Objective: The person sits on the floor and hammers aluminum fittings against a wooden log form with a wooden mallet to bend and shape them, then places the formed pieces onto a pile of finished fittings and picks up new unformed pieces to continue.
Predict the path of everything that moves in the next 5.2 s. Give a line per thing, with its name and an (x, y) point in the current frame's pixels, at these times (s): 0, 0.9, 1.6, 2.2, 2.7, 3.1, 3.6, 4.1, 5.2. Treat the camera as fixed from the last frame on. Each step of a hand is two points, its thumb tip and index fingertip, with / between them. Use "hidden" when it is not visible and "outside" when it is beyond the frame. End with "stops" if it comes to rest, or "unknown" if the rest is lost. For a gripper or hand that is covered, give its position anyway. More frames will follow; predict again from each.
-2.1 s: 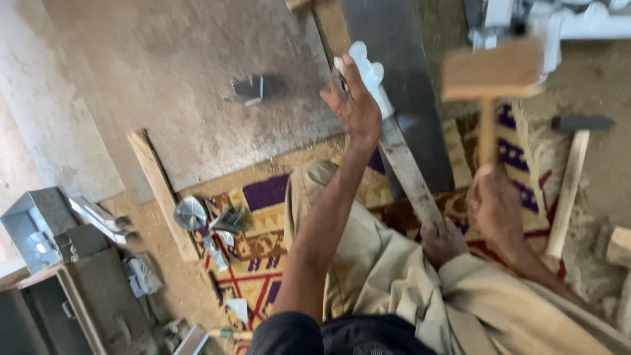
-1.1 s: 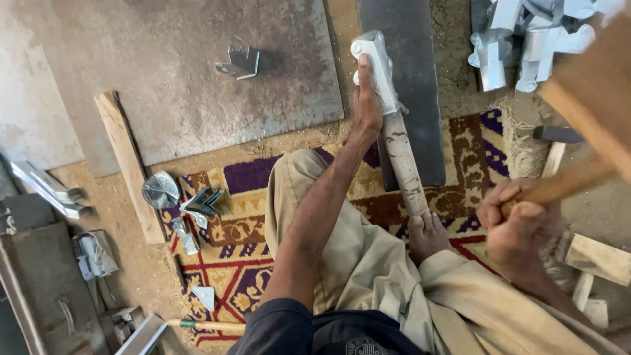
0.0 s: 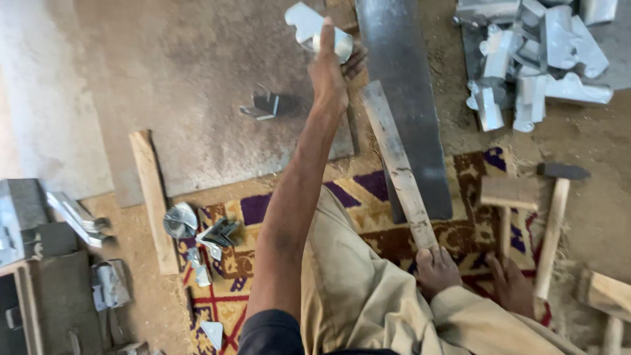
wooden mallet: (508, 207) (502, 209) (518, 204) (519, 205) (514, 210) (519, 208) (518, 207) (514, 208) (442, 141)
long pale forming pipe: (398, 166) (398, 166) (397, 167) (419, 183) stops
aluminum fitting with lobed tabs: (320, 35) outside outside hidden hidden hidden hidden hidden hidden
aluminum fitting with lobed tabs: (261, 105) (261, 105) (261, 105) (261, 105) (267, 97) (269, 130) (270, 149) (306, 128) (398, 152)
left hand: (327, 29)/(347, 39) (420, 103)/(378, 76) (426, 121)/(398, 104) (369, 92)/(359, 94) (272, 124)/(265, 90) (277, 121)/(257, 111) (269, 132)/(259, 141) (282, 117)/(287, 128) (364, 106)/(384, 122)
right hand: (452, 253)/(461, 253) (471, 264)/(498, 265) (433, 254)/(446, 248) (437, 260)/(449, 254) (467, 270)/(479, 268) (483, 280)/(487, 272) (490, 275)/(496, 275) (486, 267)/(498, 274) (466, 198)/(461, 198)

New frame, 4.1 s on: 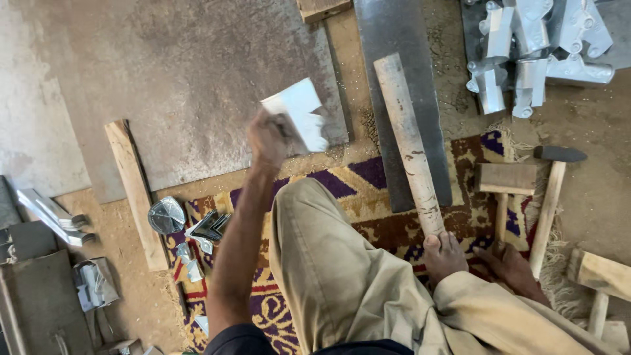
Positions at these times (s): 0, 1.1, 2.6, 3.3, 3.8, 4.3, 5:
wooden mallet: (505, 190) (440, 126) (465, 108) (446, 105) (531, 93) (438, 107) (472, 182)
aluminum fitting with lobed tabs: (298, 114) (394, 138) (399, 134) (397, 135) (399, 132) (394, 126) (396, 123)
left hand: (271, 103)/(277, 115) (357, 90)/(377, 107) (362, 95)/(373, 91) (357, 96)/(367, 102) (349, 79)/(376, 80) (354, 75)/(400, 80) (377, 139)/(411, 127)
right hand: (478, 249)/(489, 256) (465, 184)/(458, 184) (465, 180)/(464, 204) (455, 183)/(453, 198) (493, 178)/(478, 196) (456, 185)/(454, 191) (479, 238)/(489, 238)

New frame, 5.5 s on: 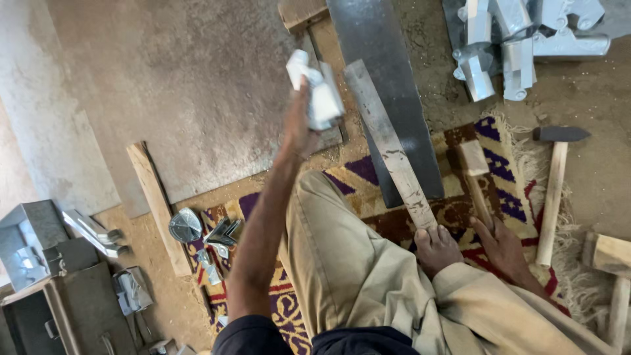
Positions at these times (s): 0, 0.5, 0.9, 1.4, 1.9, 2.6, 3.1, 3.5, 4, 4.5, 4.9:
wooden mallet: (469, 172) (474, 130) (438, 137) (497, 124) (600, 105) (539, 95) (440, 117) (458, 109) (511, 70) (432, 121) (463, 118)
aluminum fitting with lobed tabs: (315, 91) (377, 112) (377, 108) (378, 115) (374, 92) (370, 99) (371, 105) (370, 108) (367, 85) (367, 87) (372, 90)
left hand: (301, 82)/(318, 84) (344, 87)/(346, 93) (354, 95)/(351, 89) (346, 92)/(363, 92) (345, 75)/(351, 78) (337, 80)/(353, 86) (341, 84)/(360, 94) (342, 87)/(358, 95) (343, 65)/(355, 80) (342, 67)/(355, 65) (353, 84)/(382, 90)
right hand: (476, 221)/(484, 222) (481, 198)/(473, 207) (458, 200)/(455, 202) (480, 192)/(468, 203) (525, 195)/(502, 206) (483, 181)/(472, 200) (460, 187)/(465, 190) (458, 182)/(461, 202) (486, 175)/(479, 189) (445, 188)/(454, 183) (467, 193)/(467, 198)

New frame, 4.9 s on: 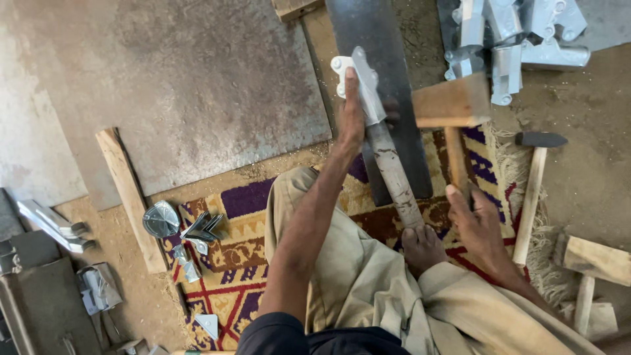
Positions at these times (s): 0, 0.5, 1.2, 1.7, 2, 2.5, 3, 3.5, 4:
wooden mallet: (452, 120) (472, 89) (481, 172) (479, 195) (480, 196) (483, 195) (489, 193) (491, 187) (482, 207)
long pale forming pipe: (388, 161) (388, 161) (388, 161) (388, 161) (388, 161) (376, 143) (380, 160) (376, 143) (397, 191)
aluminum fitting with lobed tabs: (363, 87) (366, 85) (322, 13) (377, 27) (484, 2) (599, 88) stops
left hand: (346, 79)/(373, 88) (342, 77)/(373, 73) (337, 22)/(320, 27) (370, 1)/(401, 26) (488, 63)/(450, 23) (380, 90)/(345, 78) (399, 79)/(364, 69) (404, 103)/(379, 92) (392, 146)/(387, 154)
right hand: (452, 193)/(451, 198) (465, 181)/(465, 201) (424, 231)/(434, 218) (395, 234)/(397, 226) (395, 231)/(399, 227) (401, 236)/(404, 223) (382, 225)/(391, 214) (422, 225)/(436, 219) (446, 247)/(472, 255)

